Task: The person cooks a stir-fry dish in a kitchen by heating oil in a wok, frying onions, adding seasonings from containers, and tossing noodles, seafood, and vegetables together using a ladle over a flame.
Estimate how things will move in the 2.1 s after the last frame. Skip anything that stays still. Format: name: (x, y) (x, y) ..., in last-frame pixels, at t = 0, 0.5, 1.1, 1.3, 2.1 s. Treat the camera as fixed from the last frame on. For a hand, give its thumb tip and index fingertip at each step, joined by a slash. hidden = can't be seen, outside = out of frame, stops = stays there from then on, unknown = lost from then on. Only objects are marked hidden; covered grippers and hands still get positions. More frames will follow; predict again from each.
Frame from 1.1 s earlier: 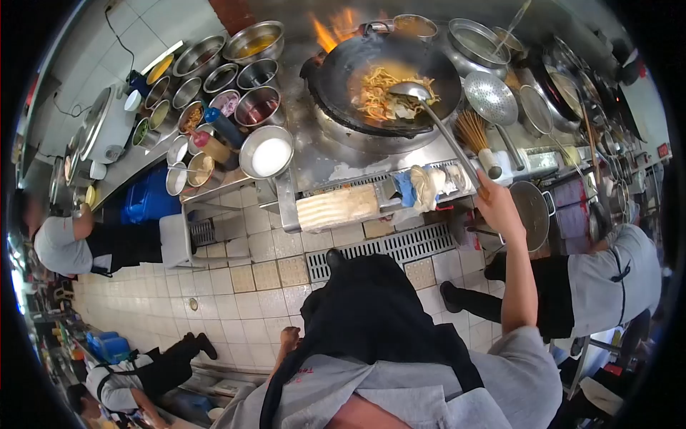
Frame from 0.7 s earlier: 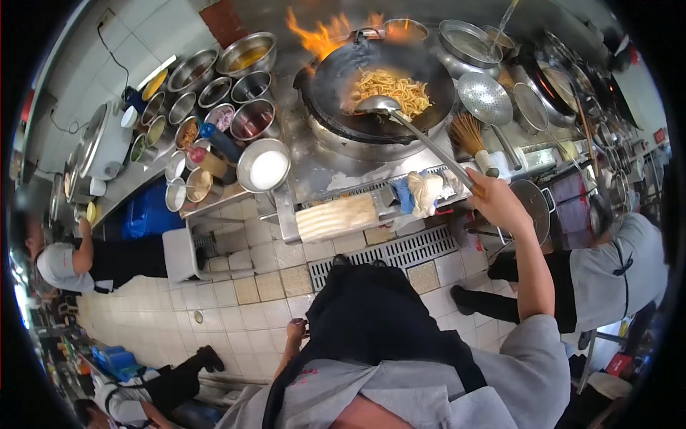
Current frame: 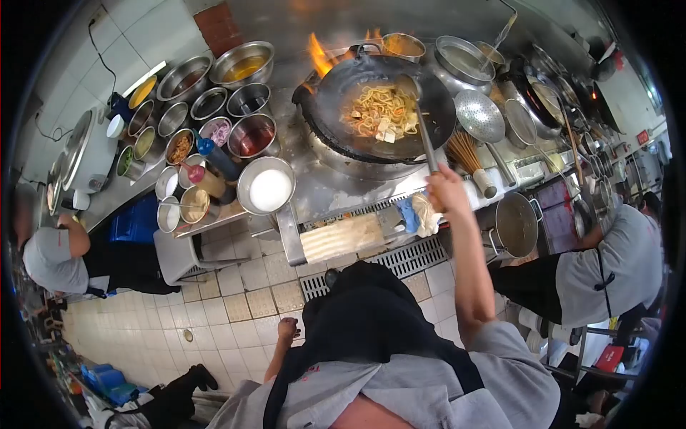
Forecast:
long metal ladle: (422, 129) (380, 104) (446, 158) (486, 164) (504, 153)
left hand: (296, 320)/(295, 319) (293, 316)/(293, 315) (326, 326)/(324, 324) (325, 308)/(323, 309) (361, 344)/(356, 343)
right hand: (436, 180)/(439, 165) (418, 157)/(414, 144) (497, 222)/(493, 197) (539, 227)/(534, 201) (514, 208)/(516, 191)

